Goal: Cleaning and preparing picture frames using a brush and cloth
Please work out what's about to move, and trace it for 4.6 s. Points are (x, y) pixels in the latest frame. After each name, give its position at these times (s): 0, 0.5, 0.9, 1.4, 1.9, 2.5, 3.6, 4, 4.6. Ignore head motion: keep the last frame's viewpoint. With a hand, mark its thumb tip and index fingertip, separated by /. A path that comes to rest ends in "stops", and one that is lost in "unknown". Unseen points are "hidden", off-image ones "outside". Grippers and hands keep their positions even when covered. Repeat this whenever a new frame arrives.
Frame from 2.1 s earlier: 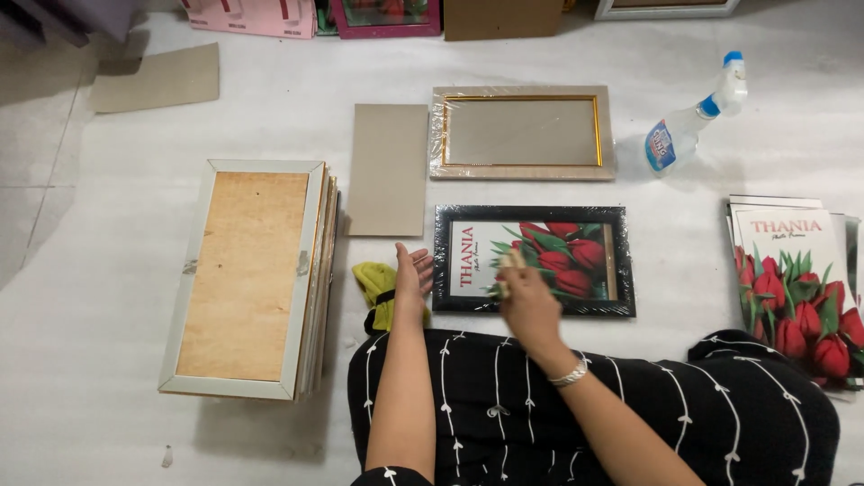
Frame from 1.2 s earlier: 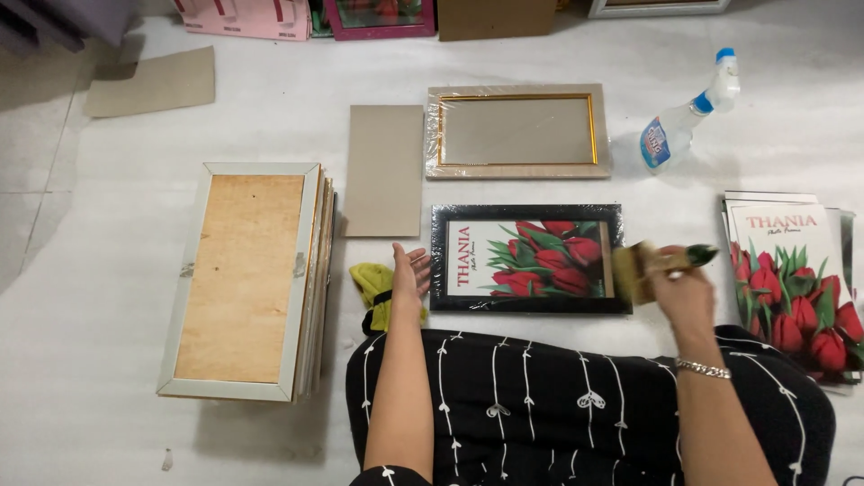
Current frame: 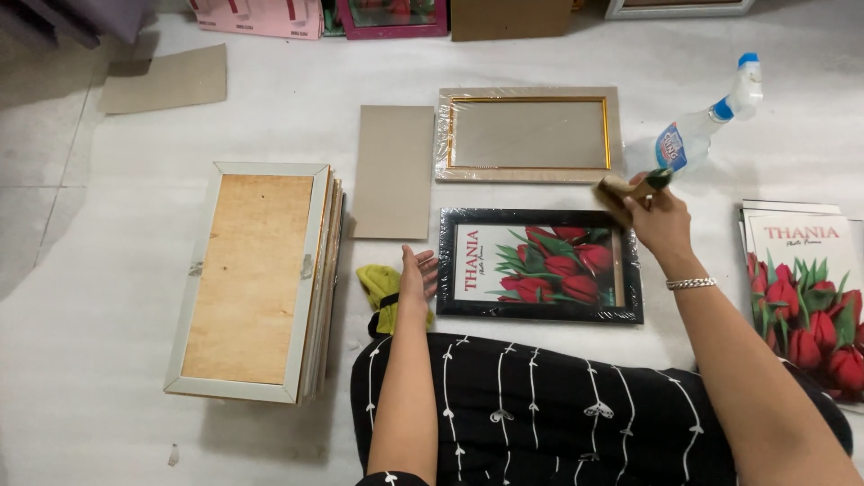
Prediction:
wide wooden paintbrush: (629, 194) (552, 235) (511, 260) (492, 226) (486, 193) (471, 190) (507, 265) (503, 269) (659, 204)
left hand: (401, 244)/(433, 252) (403, 244)/(434, 252) (403, 244)/(433, 251) (405, 244)/(435, 250) (405, 243)/(435, 251) (403, 243)/(434, 251) (413, 257)/(427, 260) (408, 257)/(425, 257) (396, 249)/(408, 253)
right hand: (621, 200)/(631, 186) (546, 233)/(555, 228) (514, 259)/(510, 243) (491, 229)/(495, 220) (479, 202)/(492, 194) (459, 195)/(473, 190) (513, 276)/(502, 253) (498, 272)/(510, 260) (659, 233)/(647, 216)

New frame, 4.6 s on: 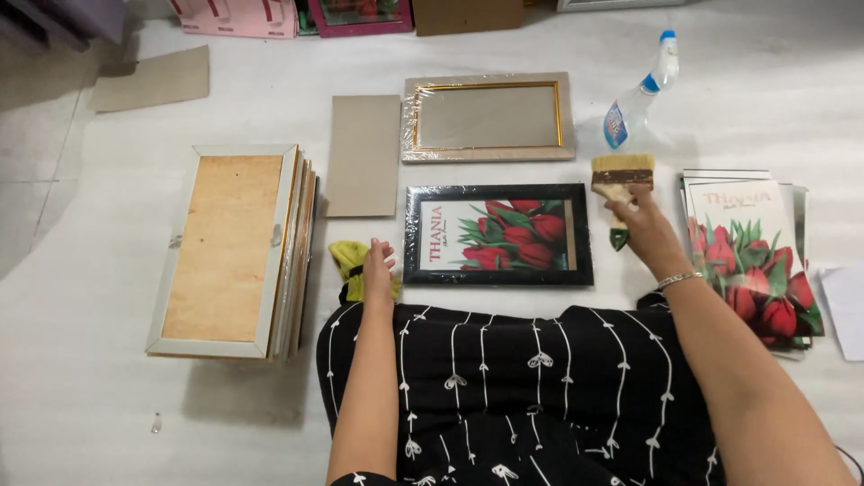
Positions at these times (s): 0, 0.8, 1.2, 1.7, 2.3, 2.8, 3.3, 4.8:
black picture frame with tulip print and wooden back: (497, 235) (497, 235) (501, 240) (502, 240) (502, 246) (501, 244) (502, 248) (512, 220)
left hand: (373, 238)/(387, 243) (398, 243)/(403, 244) (417, 250)/(411, 242) (418, 258)/(409, 252) (418, 261)/(409, 253) (402, 251)/(397, 241) (424, 248)/(407, 242) (398, 201)/(397, 203)
right hand: (622, 217)/(609, 201) (614, 228)/(616, 210) (581, 247)/(594, 236) (582, 248)/(601, 239) (584, 255)/(599, 246) (589, 246)/(604, 237) (591, 238)/(600, 238) (623, 201)/(615, 197)

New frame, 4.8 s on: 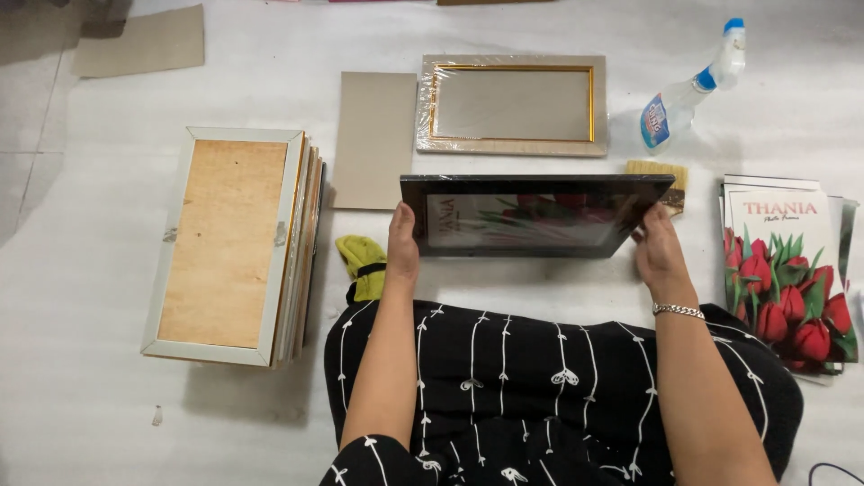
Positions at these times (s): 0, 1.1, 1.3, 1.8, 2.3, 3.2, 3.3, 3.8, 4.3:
black picture frame with tulip print and wooden back: (529, 216) (530, 255) (526, 238) (516, 232) stops
left hand: (407, 193)/(405, 191) (401, 246)/(408, 241) (408, 237)/(407, 233) (419, 234)/(414, 224) (436, 250)/(415, 230) (382, 239)/(361, 224) (376, 256)/(347, 245) (384, 245)/(382, 223) (428, 216)/(412, 205)
right hand: (652, 199)/(643, 194) (646, 244)/(635, 244) (639, 245)/(634, 221) (616, 241)/(618, 229) (602, 249)/(614, 234) (604, 240)/(623, 225) (610, 234)/(630, 224) (611, 235)/(623, 227) (603, 239)/(611, 227)

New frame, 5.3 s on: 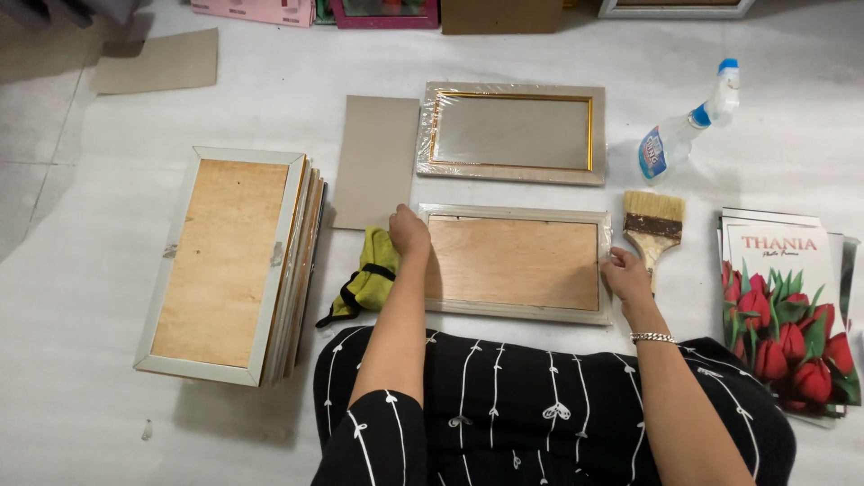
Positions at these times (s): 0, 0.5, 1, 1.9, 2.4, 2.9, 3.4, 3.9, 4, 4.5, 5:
wide wooden paintbrush: (652, 236) (652, 236) (652, 236) (652, 236) (652, 236) (653, 225) (668, 261) (626, 277) (617, 294) (629, 249) (617, 239)
left hand: (415, 220)/(413, 217) (422, 199)/(422, 193) (434, 250)/(411, 227) (390, 258)/(379, 246) (385, 256)/(375, 246) (389, 256)/(381, 248) (401, 273)/(370, 238) stops
right hand: (597, 263)/(610, 251) (597, 266)/(605, 251) (594, 267)/(603, 252) (627, 260)/(631, 254) (652, 274)/(664, 275) (659, 262)/(680, 255) (667, 252)/(685, 244) (604, 284)/(623, 271) (591, 301)/(605, 283) (601, 253)/(625, 250) (598, 240)/(621, 199)

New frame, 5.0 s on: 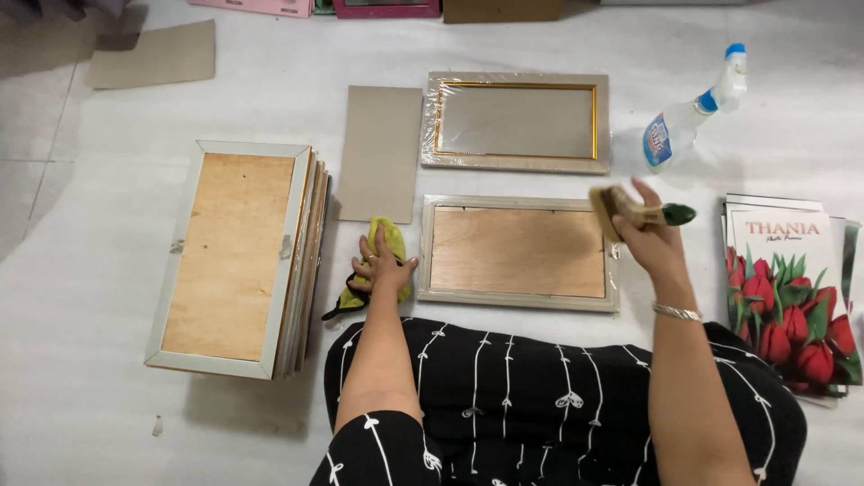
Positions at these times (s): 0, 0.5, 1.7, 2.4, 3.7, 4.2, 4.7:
wide wooden paintbrush: (632, 216) (535, 275) (457, 209) (558, 211) (631, 210) (637, 268) (482, 266)
right hand: (611, 219)/(633, 178) (523, 290)/(527, 281) (461, 220)/(448, 201) (564, 226)/(565, 209) (619, 216)/(637, 218) (638, 279)/(655, 280) (483, 283)/(499, 277)

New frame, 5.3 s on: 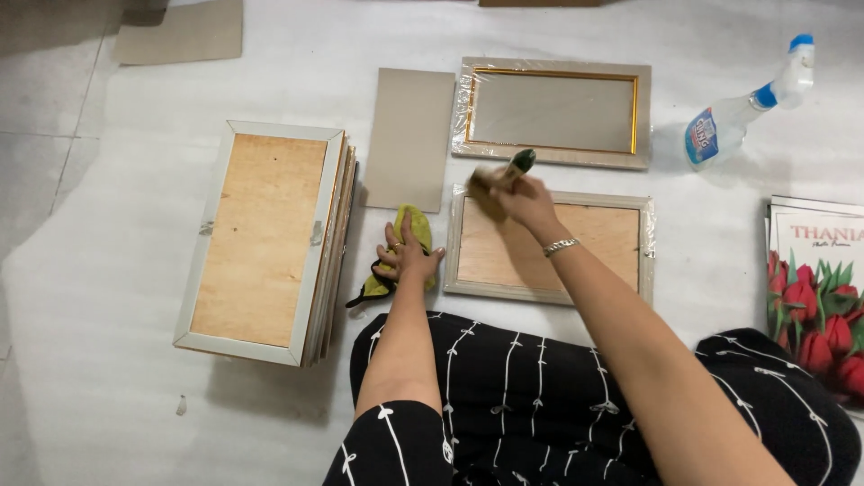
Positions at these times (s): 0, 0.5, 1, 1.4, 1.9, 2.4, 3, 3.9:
wide wooden paintbrush: (497, 180) (579, 201) (627, 221) (463, 224) (674, 246) (507, 248) (602, 275) (475, 240)
right hand: (488, 194)/(497, 193) (555, 207)/(569, 211) (610, 228)/(630, 203) (450, 234)/(456, 201) (648, 249)/(668, 234) (501, 258)/(503, 227) (574, 277)/(590, 246) (458, 246)/(463, 211)

